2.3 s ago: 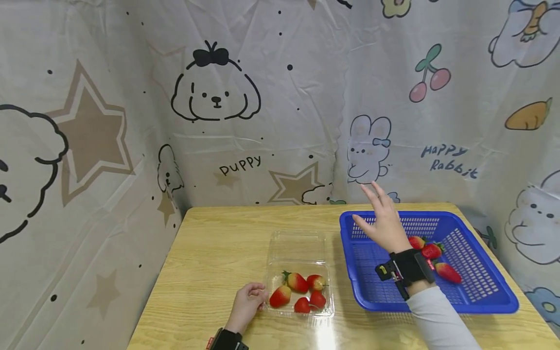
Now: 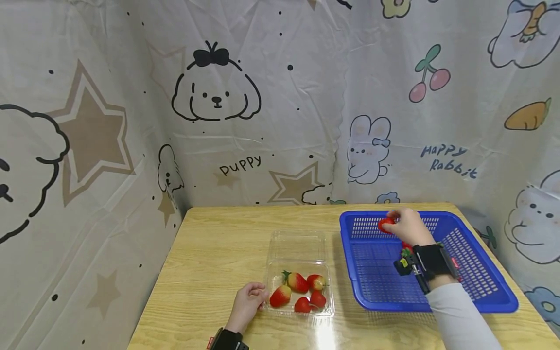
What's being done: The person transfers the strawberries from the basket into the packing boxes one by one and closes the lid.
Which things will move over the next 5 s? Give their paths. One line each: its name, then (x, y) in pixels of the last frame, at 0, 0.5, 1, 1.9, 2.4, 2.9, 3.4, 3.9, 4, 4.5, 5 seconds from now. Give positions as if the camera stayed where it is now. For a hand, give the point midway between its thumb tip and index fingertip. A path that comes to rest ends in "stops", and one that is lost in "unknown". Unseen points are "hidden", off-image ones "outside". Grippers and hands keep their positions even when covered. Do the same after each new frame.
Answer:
small round red strawberry: (386, 225) (349, 206) (302, 235) (288, 283) (290, 291) (291, 296) stops
right hand: (375, 220) (340, 205) (294, 233) (278, 283) (283, 289) (282, 276) (317, 200) (383, 203) (386, 210) (390, 243) (391, 251)

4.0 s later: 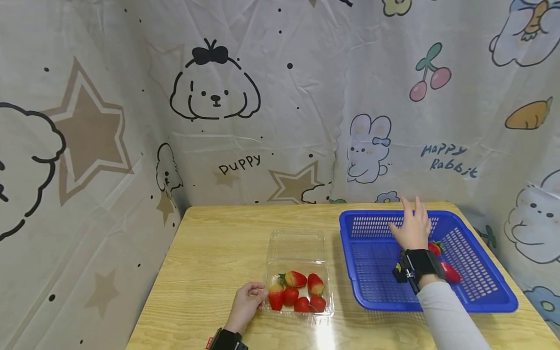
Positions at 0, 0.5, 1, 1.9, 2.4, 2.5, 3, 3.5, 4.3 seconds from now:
small strawberry with green cap: hidden hidden hidden hidden (388, 212) (382, 206) (334, 209) (293, 250) (278, 275)
right hand: (387, 210) (390, 242) (391, 250) (388, 250) (373, 211) (367, 204) (321, 208) (282, 249) (268, 275)

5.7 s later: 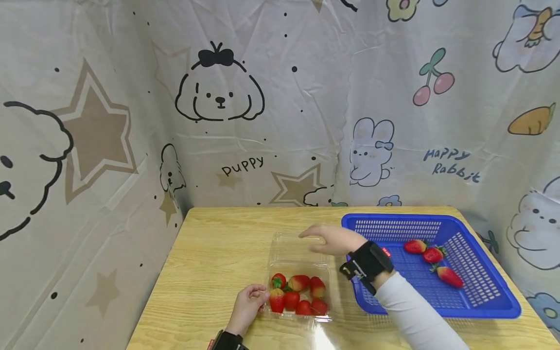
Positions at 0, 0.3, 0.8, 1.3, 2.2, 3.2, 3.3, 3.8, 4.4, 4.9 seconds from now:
long strawberry with pale shoulder: (415, 247) (415, 247) (415, 247) (415, 247) hidden (405, 248) (401, 240) (353, 215) (299, 251) (296, 278)
right hand: (297, 241) (342, 201) (391, 212) (394, 241) (401, 255) (387, 246) (384, 239) (340, 215) (289, 252) (286, 280)

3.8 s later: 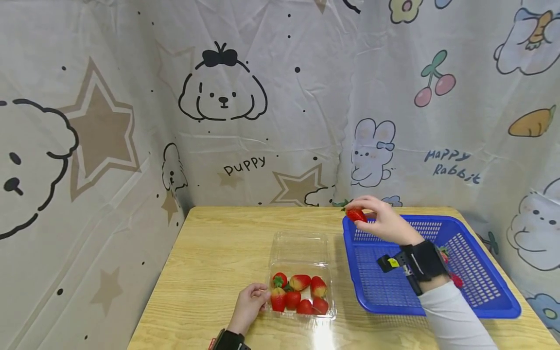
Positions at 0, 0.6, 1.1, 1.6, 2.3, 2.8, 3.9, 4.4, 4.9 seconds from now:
long strawberry with pale shoulder: (355, 215) (301, 250) (298, 277) (298, 279) (305, 276) stops
plump red leafy strawberry: (443, 257) (443, 257) (443, 257) (443, 257) (443, 257) (443, 257) (441, 254) (428, 257) (417, 256)
right hand: (342, 214) (291, 251) (287, 279) (286, 280) (293, 273) (349, 200) (418, 250) (413, 257) (404, 258)

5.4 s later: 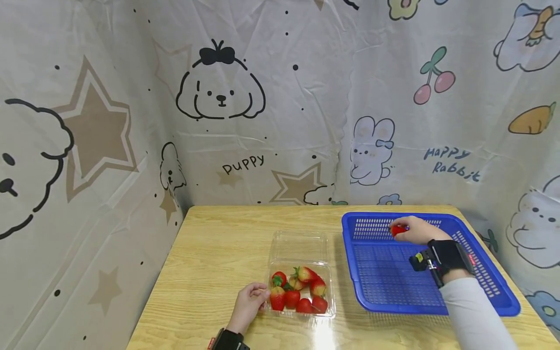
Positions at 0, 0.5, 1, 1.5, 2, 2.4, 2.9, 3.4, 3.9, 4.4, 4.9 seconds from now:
plump red leafy strawberry: (399, 230) (351, 220) (297, 255) (290, 275) (292, 284) stops
long red strawberry: (447, 278) (447, 278) (447, 278) (447, 278) (447, 278) (447, 278) (447, 278) (447, 278) (447, 278) (437, 277) (427, 276)
right hand: (382, 232) (333, 218) (284, 253) (278, 273) (283, 282) (284, 278) (335, 208) (411, 207) (430, 248) unknown

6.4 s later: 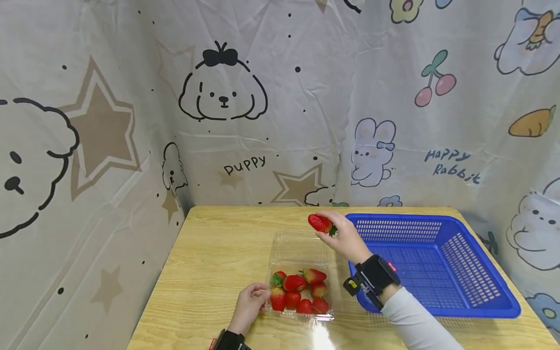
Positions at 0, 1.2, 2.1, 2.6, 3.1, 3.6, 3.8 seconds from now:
long red strawberry: (321, 224) (286, 273) stops
right hand: (309, 222) (278, 269) (282, 266) (299, 206) (310, 224) (309, 242) (310, 240)

